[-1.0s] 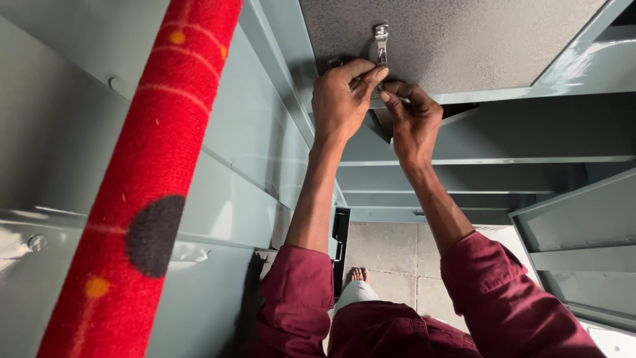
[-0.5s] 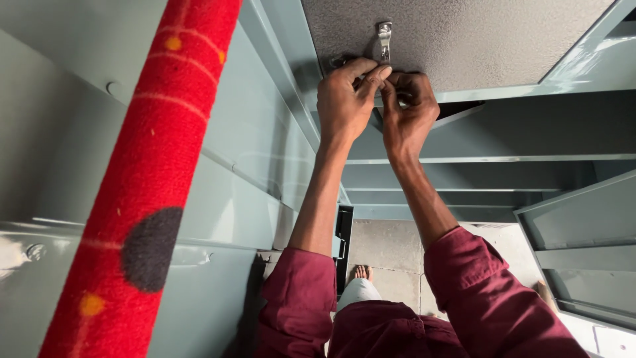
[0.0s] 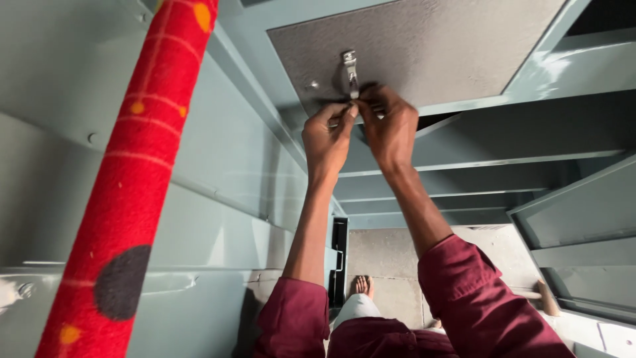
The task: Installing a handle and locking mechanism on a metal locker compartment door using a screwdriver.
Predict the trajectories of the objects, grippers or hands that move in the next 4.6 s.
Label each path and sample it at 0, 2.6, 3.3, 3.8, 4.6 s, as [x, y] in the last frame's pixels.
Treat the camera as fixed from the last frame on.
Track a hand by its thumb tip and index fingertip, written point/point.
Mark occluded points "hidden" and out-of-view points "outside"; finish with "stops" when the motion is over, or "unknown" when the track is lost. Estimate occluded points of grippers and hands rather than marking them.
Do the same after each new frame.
chrome pull handle: [351, 74] [347, 119] [353, 122] [354, 111] [353, 100]
left hand: [355, 108]/[353, 107] [367, 121]/[363, 121] [369, 120]/[367, 119] [370, 116]/[371, 124] [357, 117]/[357, 114]

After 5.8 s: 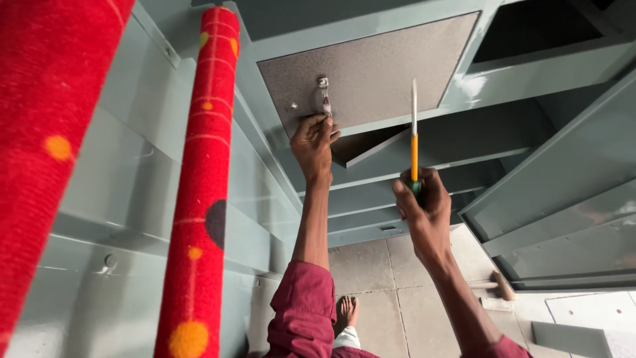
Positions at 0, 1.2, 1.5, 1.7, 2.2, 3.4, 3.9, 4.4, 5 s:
yellow and green screwdriver: [414, 149] [313, 70] [316, 71] [318, 76] [330, 68] [419, 259] [441, 286] [458, 306] [454, 301]
chrome pull handle: [325, 97] [322, 92] [324, 94] [318, 94] [327, 98] [322, 109] [318, 111] [318, 119] [320, 121]
left hand: [330, 119]/[330, 118] [326, 117]/[324, 115] [325, 120]/[322, 115] [327, 114]/[320, 111] [330, 122]/[332, 118] [332, 131]/[329, 126] [330, 127]/[328, 126] [329, 132]/[329, 130] [331, 134]/[327, 129]
right hand: [396, 186]/[403, 183] [320, 104]/[333, 101] [326, 105]/[338, 93] [324, 101]/[334, 93] [325, 97]/[336, 111] [405, 273]/[401, 272] unknown

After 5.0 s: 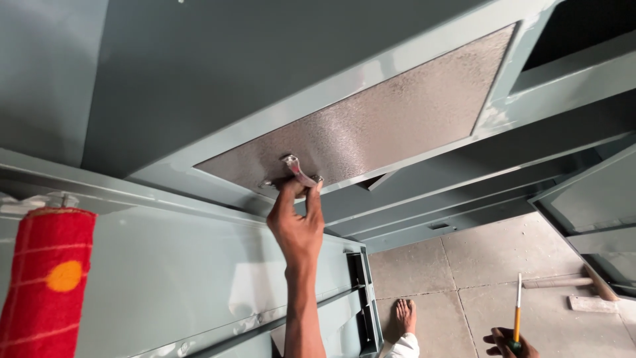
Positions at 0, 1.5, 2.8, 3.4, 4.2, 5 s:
yellow and green screwdriver: [517, 320] [330, 171] [390, 195] [438, 249] [402, 254] [261, 196]
chrome pull handle: [299, 172] [295, 170] [299, 159] [291, 163] [297, 162] [287, 166]
right hand: [495, 329]/[496, 330] [324, 189]/[321, 178] [364, 213]/[367, 204] [428, 274]/[430, 260] [422, 311]/[415, 277] [313, 195]/[306, 183]

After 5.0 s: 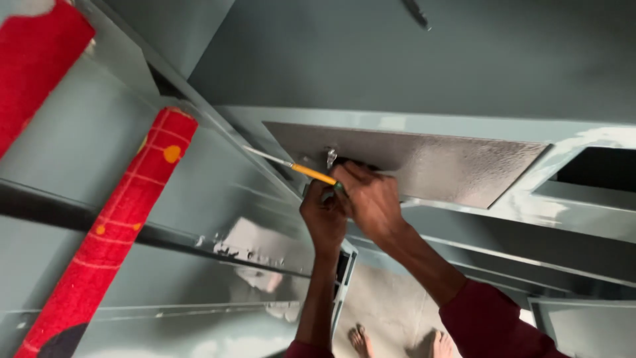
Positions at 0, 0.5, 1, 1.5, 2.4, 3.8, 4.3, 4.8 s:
yellow and green screwdriver: [303, 170] [313, 170] [434, 272] [424, 269] [427, 269] [420, 278] [428, 280] [430, 279]
chrome pull handle: [331, 159] [338, 160] [342, 164] [335, 171] [332, 172] [339, 180] stops
left hand: [342, 190]/[338, 186] [339, 186]/[337, 181] [347, 179]/[342, 177] [343, 184]/[340, 185] [344, 187]/[339, 184] [347, 193]/[344, 190] [347, 193]/[347, 190] [350, 199]/[347, 196]
right hand: [338, 190]/[339, 178] [344, 190]/[346, 182] [431, 293]/[436, 291] [426, 292]/[428, 286] [429, 293]/[433, 289] [423, 300]/[427, 295] [431, 302]/[435, 298] [430, 302]/[436, 297]

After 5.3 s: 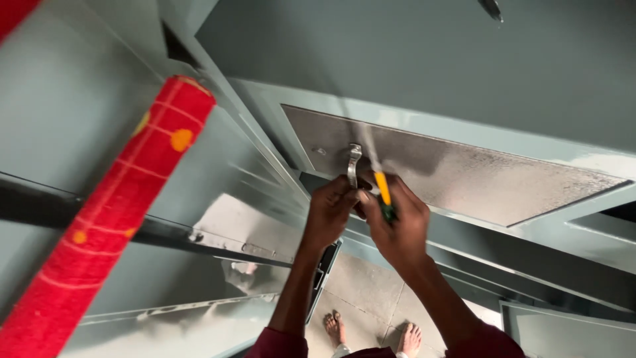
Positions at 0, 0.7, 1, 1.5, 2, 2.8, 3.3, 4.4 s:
yellow and green screwdriver: [380, 179] [373, 161] [367, 144] [425, 259] [446, 272] [435, 271] [421, 269] [391, 285]
chrome pull handle: [353, 165] [343, 154] [344, 150] [355, 165] [371, 172] [362, 171] [361, 175] [345, 180]
left hand: [363, 193]/[369, 190] [348, 182]/[358, 170] [350, 177]/[357, 170] [355, 182]/[358, 177] [359, 182]/[355, 173] [350, 186]/[354, 179] [350, 190]/[347, 182] [351, 219]/[356, 218]
right hand: [361, 194]/[365, 179] [350, 172]/[353, 177] [349, 160]/[353, 166] [406, 264]/[398, 268] [428, 278]/[419, 279] [420, 277]/[414, 281] [408, 275]/[403, 282] [390, 297]/[384, 294]

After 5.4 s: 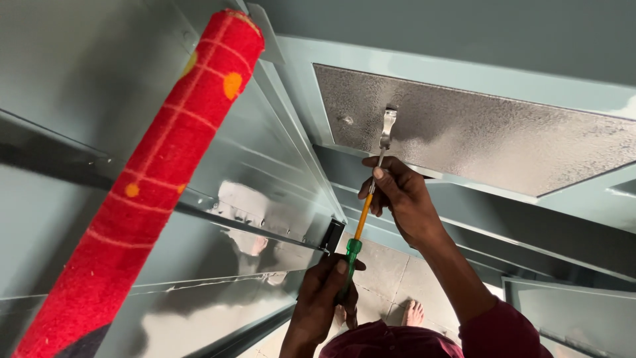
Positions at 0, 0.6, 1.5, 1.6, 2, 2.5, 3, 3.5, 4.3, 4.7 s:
yellow and green screwdriver: [365, 213] [366, 211] [358, 210] [356, 212] [357, 212] [353, 201] [354, 208] [354, 200] [355, 203] [355, 207]
left hand: [342, 260]/[362, 267] [348, 258]/[367, 265] [350, 252]/[357, 228] [355, 255]/[356, 229] [353, 256]/[357, 224] [343, 258]/[339, 215] [346, 265]/[336, 221] [348, 240]/[332, 215] [350, 247]/[342, 210] [350, 254]/[345, 221]
right hand: [378, 169]/[365, 167] [381, 165]/[369, 154] [378, 165]/[365, 156] [376, 165]/[363, 156] [376, 167]/[365, 157] [372, 164]/[357, 159] [365, 176]/[356, 183] [355, 194]/[347, 196] [359, 192]/[350, 192] [363, 187]/[354, 181]

